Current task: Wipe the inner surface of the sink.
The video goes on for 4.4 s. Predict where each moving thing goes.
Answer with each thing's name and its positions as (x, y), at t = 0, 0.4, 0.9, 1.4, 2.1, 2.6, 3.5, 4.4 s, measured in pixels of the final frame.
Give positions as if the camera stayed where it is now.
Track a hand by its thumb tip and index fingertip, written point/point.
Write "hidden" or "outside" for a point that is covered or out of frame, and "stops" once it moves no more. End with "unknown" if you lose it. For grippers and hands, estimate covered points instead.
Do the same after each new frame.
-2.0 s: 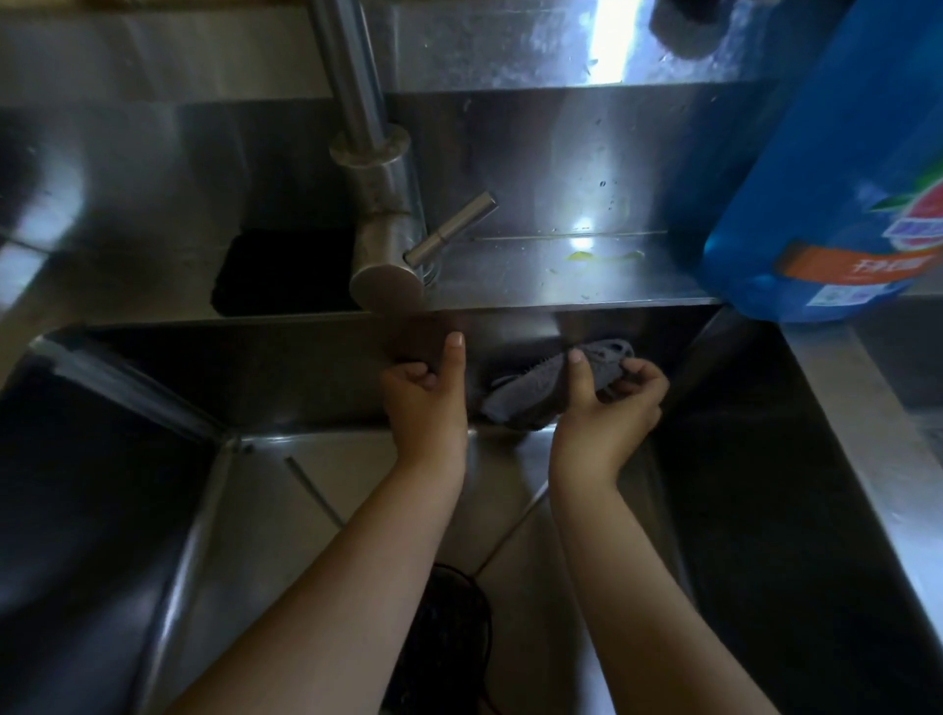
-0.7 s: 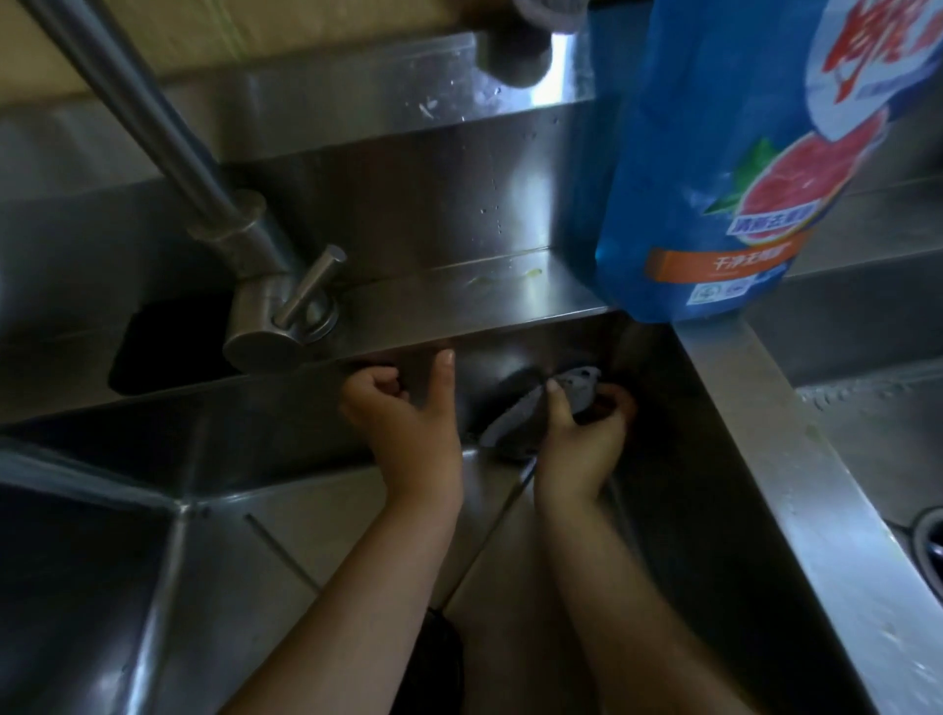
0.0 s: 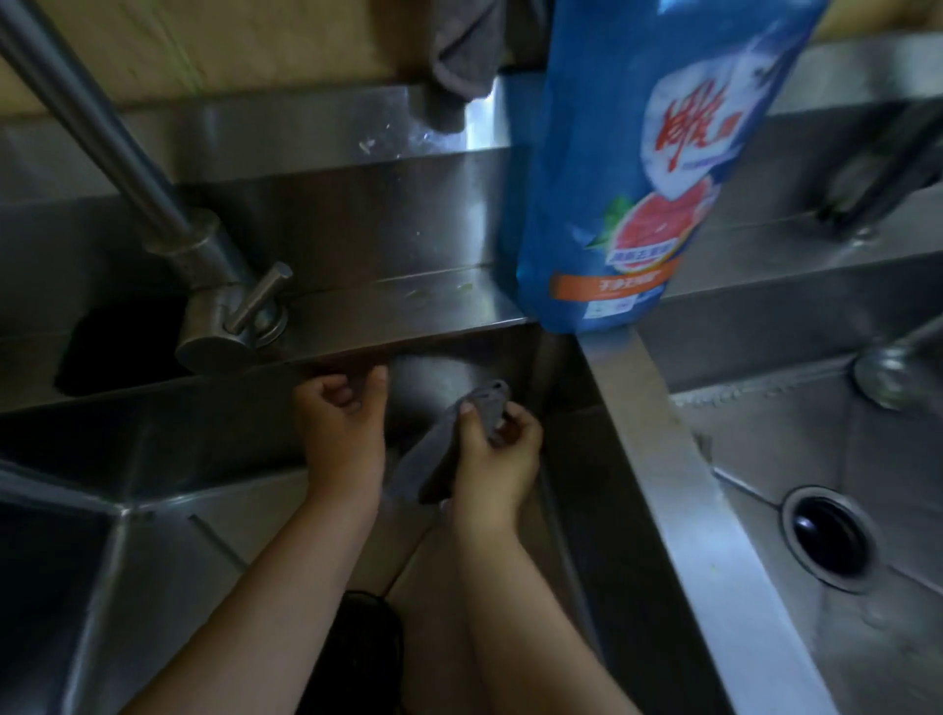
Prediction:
small gray rag: (442, 447) (575, 598) outside (800, 651) (632, 396) (687, 495) (709, 521) (668, 457)
left hand: (373, 367)/(340, 370) (430, 462)/(421, 464) (629, 607)/(612, 563) (642, 537)/(617, 503) (651, 516)/(639, 483) (639, 516)/(643, 488) (635, 518)/(631, 491) (665, 508)/(647, 490)
right hand: (461, 408)/(500, 400) (596, 488)/(606, 441) outside (774, 699)/(747, 617) (632, 366)/(626, 331) (695, 502)/(680, 454) (701, 534)/(698, 476) (665, 458)/(666, 405)

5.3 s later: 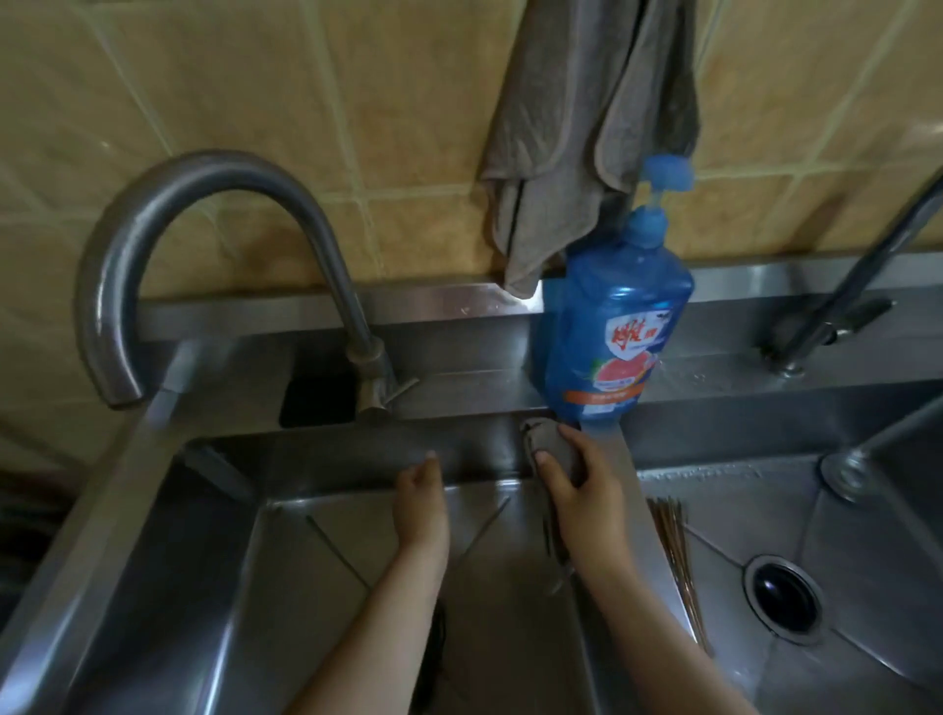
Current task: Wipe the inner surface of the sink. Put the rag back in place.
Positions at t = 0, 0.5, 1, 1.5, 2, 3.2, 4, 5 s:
small gray rag: (551, 454) (416, 384) (469, 387) (452, 389) (469, 386) (478, 386) (450, 492) outside
left hand: (429, 455)/(434, 471) (415, 410)/(425, 437) (420, 409)/(442, 450) (422, 411)/(440, 444) (420, 411)/(455, 448) (422, 408)/(447, 447) (372, 468)/(373, 474) unknown
right hand: (541, 456)/(556, 426) (426, 393)/(431, 371) (478, 406)/(482, 397) (454, 403)/(463, 395) (476, 401)/(479, 384) (475, 409)/(485, 386) (461, 438)/(456, 431) (217, 641)/(152, 667)

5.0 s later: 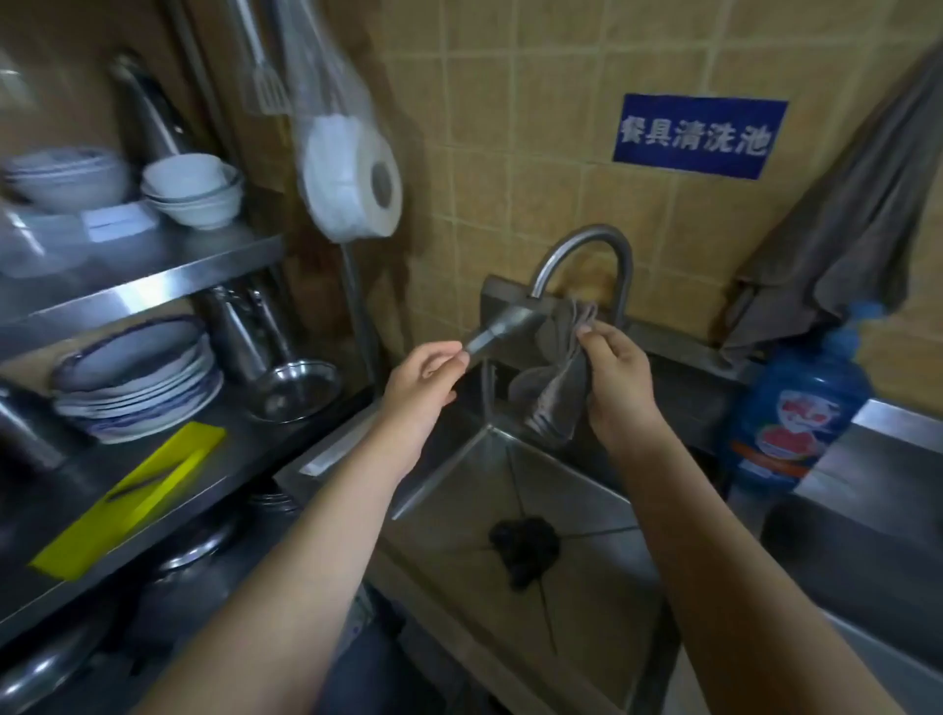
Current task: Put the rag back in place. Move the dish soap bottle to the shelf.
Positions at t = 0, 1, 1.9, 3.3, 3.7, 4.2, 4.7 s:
small gray rag: (560, 380) (93, 264) (124, 203) (170, 214) (199, 238) (177, 222) (177, 222)
left hand: (461, 354)/(466, 344) (58, 261)/(51, 254) (139, 181)/(142, 188) (151, 210)/(150, 210) (165, 242)/(165, 244) (147, 204)/(153, 196) (176, 169)/(184, 157)
right hand: (579, 326)/(565, 324) (180, 211)/(158, 210) (174, 195)/(165, 192) (228, 195)/(221, 199) (242, 218)/(247, 210) (227, 184)/(245, 177) (257, 171)/(290, 161)

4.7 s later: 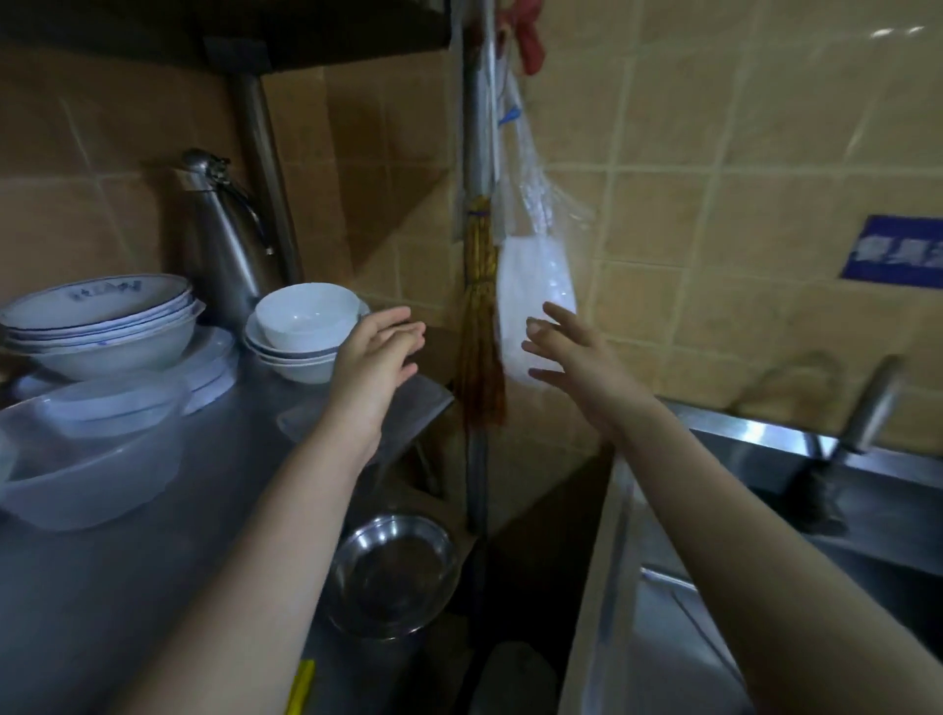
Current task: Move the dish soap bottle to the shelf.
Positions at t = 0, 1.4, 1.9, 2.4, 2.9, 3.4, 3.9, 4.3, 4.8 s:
left hand: (406, 329)/(412, 311) outside outside outside outside outside outside outside outside
right hand: (530, 325)/(540, 303) outside outside outside outside outside outside outside outside

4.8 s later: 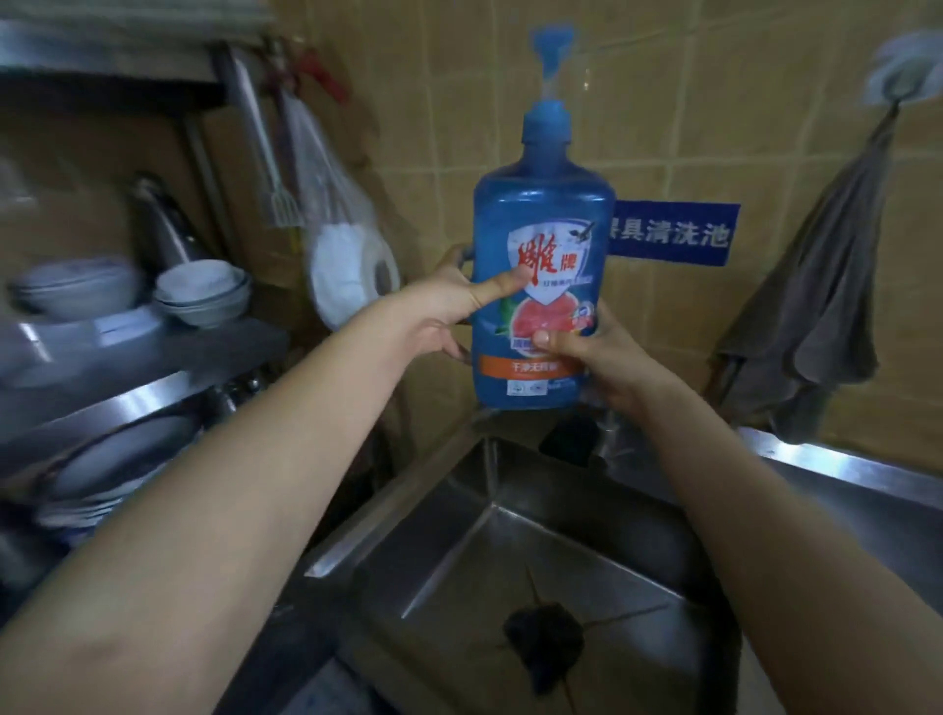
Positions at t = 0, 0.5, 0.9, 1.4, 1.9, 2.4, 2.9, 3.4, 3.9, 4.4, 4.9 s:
blue dish soap pump bottle: (538, 280) (147, 271) outside outside (37, 288) (70, 311) (83, 320) (84, 318) (93, 315) stops
left hand: (534, 269)/(489, 252) (68, 259)/(42, 247) outside outside (1, 267)/outside (31, 296)/(8, 294) (47, 316)/(19, 305) (48, 329)/(27, 300) (54, 335)/(24, 304) (55, 317)/(39, 287) (221, 348)/(212, 320)
right hand: (526, 344)/(537, 296) (129, 370)/(167, 294) outside outside (50, 332)/(48, 292) (50, 345)/(69, 316) (60, 349)/(84, 325) (68, 347)/(88, 323) (76, 348)/(103, 322) (136, 298)/(173, 282) (328, 352)/(363, 331)

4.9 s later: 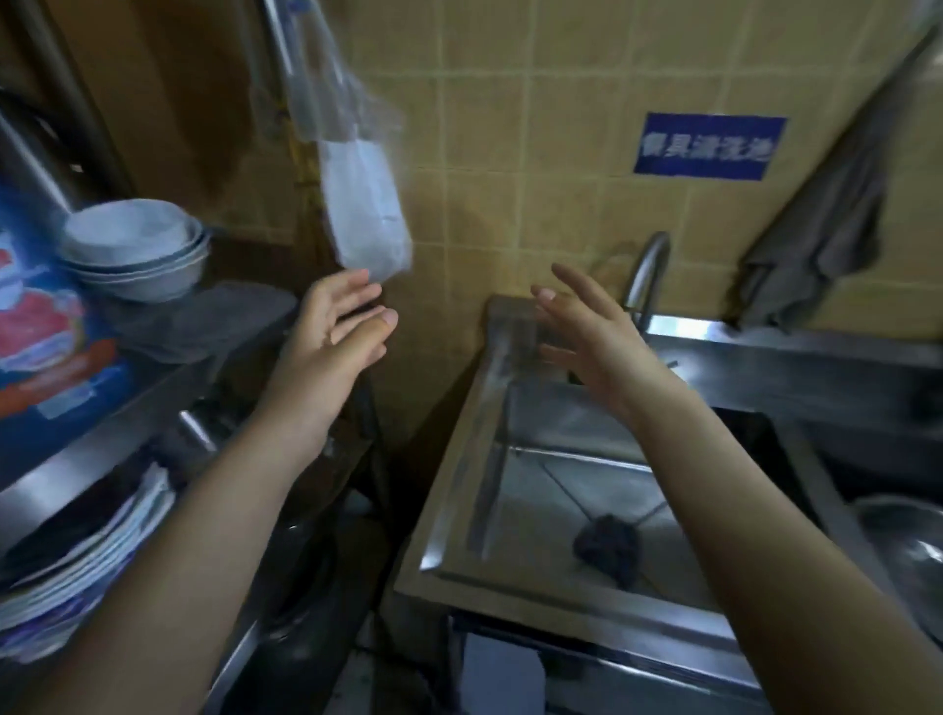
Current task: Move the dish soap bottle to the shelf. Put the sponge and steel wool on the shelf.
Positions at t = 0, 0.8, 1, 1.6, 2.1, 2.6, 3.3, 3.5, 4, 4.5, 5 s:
dark steel wool scrubber: (609, 548) (609, 548) (609, 548) (609, 548) (611, 544) (606, 545) (632, 456) (631, 436) (631, 428) stops
left hand: (384, 308)/(374, 268) (598, 362)/(598, 347) (595, 391)/(593, 382) (594, 479)/(591, 476) (593, 516)/(587, 508) (586, 511)/(584, 504) (587, 406)/(584, 402) (586, 381)/(580, 376) (581, 384)/(573, 373) stops
right hand: (537, 295)/(543, 266) (694, 375)/(691, 373) (675, 406)/(673, 407) (648, 494)/(648, 506) (612, 539)/(635, 552) (613, 541)/(629, 544) (636, 448)/(640, 454) (636, 429)/(638, 434) (635, 420)/(638, 426) stops

